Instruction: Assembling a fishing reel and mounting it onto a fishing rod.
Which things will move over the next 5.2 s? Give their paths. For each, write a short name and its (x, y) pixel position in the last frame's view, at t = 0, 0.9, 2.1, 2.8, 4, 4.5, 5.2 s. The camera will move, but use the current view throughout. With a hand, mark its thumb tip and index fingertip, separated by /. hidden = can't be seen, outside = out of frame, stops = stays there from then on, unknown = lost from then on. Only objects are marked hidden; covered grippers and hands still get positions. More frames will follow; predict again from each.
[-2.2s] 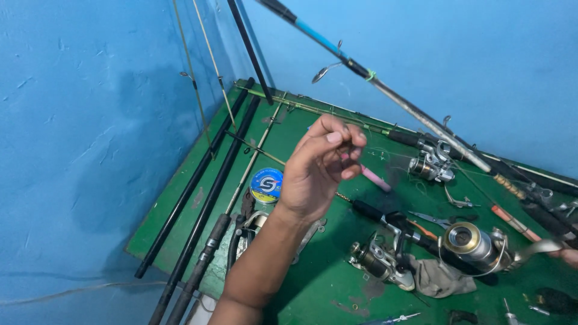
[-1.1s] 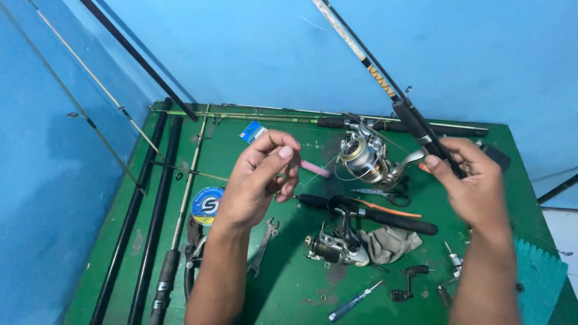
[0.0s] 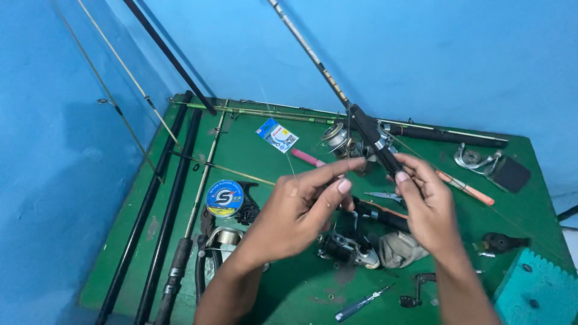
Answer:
fishing rod with silver and gold spinning reel: (365, 125) (360, 141) (389, 148) (393, 168) (406, 163) (409, 149) (412, 149)
left hand: (343, 190)/(362, 163) (259, 174)/(283, 159) (247, 167)/(270, 155) (143, 133)/(162, 120) (26, 252)/(19, 277) (20, 318)/outside outside
right hand: (401, 179)/(394, 158) (396, 187)/(383, 168) (424, 184)/(402, 171) (424, 187)/(402, 183) (436, 180)/(417, 175) (440, 175)/(424, 173) (447, 177)/(430, 167)

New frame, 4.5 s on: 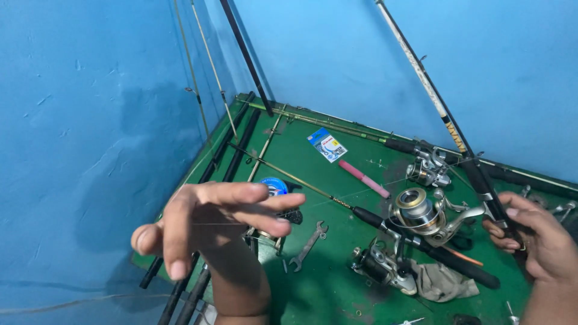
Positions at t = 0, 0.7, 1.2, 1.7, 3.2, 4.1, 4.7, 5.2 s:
fishing rod with silver and gold spinning reel: (478, 178) (483, 178) (478, 178) (467, 179) (488, 178) (505, 169) (516, 157) (506, 164)
left hand: (152, 243)/(180, 271) (128, 245)/(161, 257) (128, 213)/(143, 195) (112, 181)/(108, 167) (434, 208)/(410, 187) (401, 181)/(398, 166) (375, 164)/(369, 149) (417, 215)/(413, 147)
right hand: (511, 211)/(492, 206) (520, 213)/(502, 200) (519, 216)/(501, 204) (508, 215)/(491, 206) (526, 216)/(507, 198) (534, 212)/(517, 198) (539, 205)/(514, 190) (531, 211)/(504, 191)

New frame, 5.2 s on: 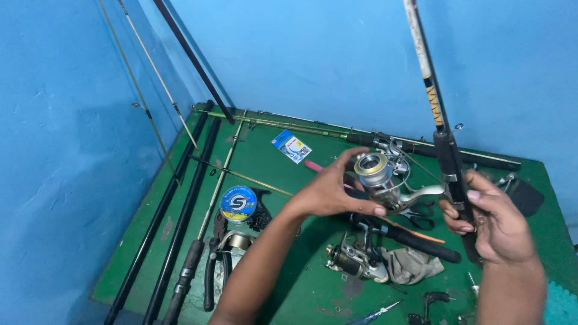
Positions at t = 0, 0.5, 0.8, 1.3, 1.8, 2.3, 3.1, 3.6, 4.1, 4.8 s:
fishing rod with silver and gold spinning reel: (447, 153) (442, 152) (441, 157) (442, 151) (448, 158) (425, 163) (448, 154) (449, 160) (440, 168) (420, 186)
left hand: (376, 214)/(365, 147) (329, 148)/(350, 151) (385, 218)/(367, 144) (336, 157)/(348, 160) (365, 207)/(362, 153) (334, 161)/(333, 118) (231, 145)/(262, 135) (175, 142)/(198, 132) (246, 122)/(244, 105) (265, 146)/(284, 102)
right hand: (472, 194)/(449, 179) (471, 194)/(451, 181) (469, 197)/(445, 184) (470, 193)/(449, 182) (471, 195)/(445, 178) (458, 196)/(441, 187) (476, 190)/(455, 180) (480, 193)/(459, 183) (474, 196)/(456, 186) (459, 207)/(438, 200)

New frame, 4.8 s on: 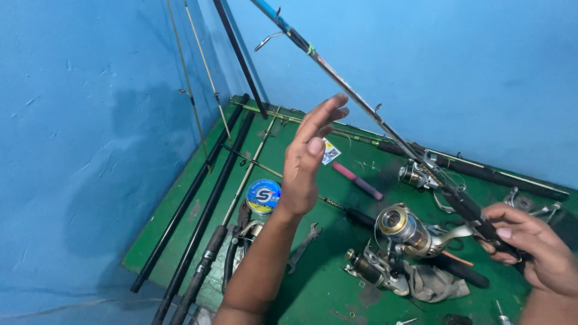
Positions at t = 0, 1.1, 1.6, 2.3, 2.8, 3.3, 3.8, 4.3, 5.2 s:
fishing rod with silver and gold spinning reel: (461, 203) (473, 192) (471, 184) (456, 180) (452, 180) (465, 177) (498, 166) (520, 159) (510, 155)
left hand: (320, 141)/(340, 100) (287, 138)/(294, 136) (290, 126)/(303, 123) (282, 130)/(291, 127) (268, 131)/(278, 128) (269, 118)/(280, 114) (429, 201)/(398, 136) (370, 144)/(387, 148) (382, 157)/(401, 147)
right hand: (502, 230)/(479, 220) (511, 221)/(490, 213) (510, 218)/(491, 205) (493, 222)/(487, 206) (491, 219)/(483, 207) (500, 217)/(492, 206) (522, 216)/(520, 200) (536, 216)/(537, 200) (522, 215)/(517, 199)

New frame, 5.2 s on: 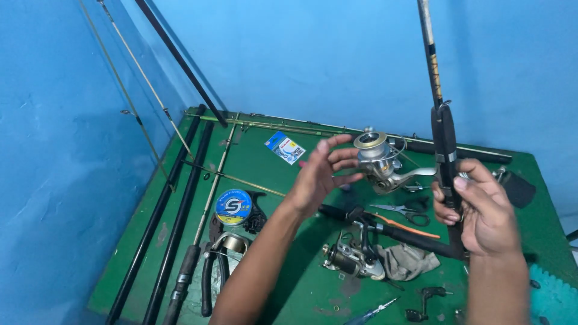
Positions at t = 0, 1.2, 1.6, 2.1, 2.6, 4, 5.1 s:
fishing rod with silver and gold spinning reel: (443, 131) (439, 140) (456, 135) (436, 129) (438, 131) (444, 128) (396, 133)
left hand: (329, 150)/(349, 136) (344, 222)/(364, 137) (354, 200)/(354, 148) (369, 222)/(377, 163) (350, 190)/(346, 146) (330, 155)/(338, 147) (304, 142)/(348, 151)
right hand: (461, 185)/(455, 171) (457, 194)/(436, 168) (469, 192)/(451, 170) (451, 185)/(439, 167) (453, 187)/(441, 166) (456, 187)/(442, 166) (427, 186)/(413, 172)

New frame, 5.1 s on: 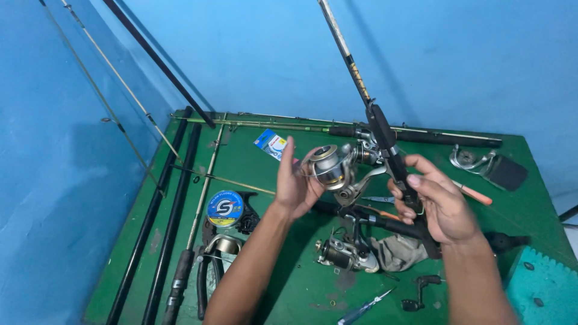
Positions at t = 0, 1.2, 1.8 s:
fishing rod with silver and gold spinning reel: (380, 126) (386, 134) (405, 136)
left hand: (288, 142)/(334, 147) (339, 207)/(323, 134) (319, 185)/(320, 152)
right hand: (414, 179)/(399, 165) (396, 193)/(397, 171) (411, 197)/(403, 170)

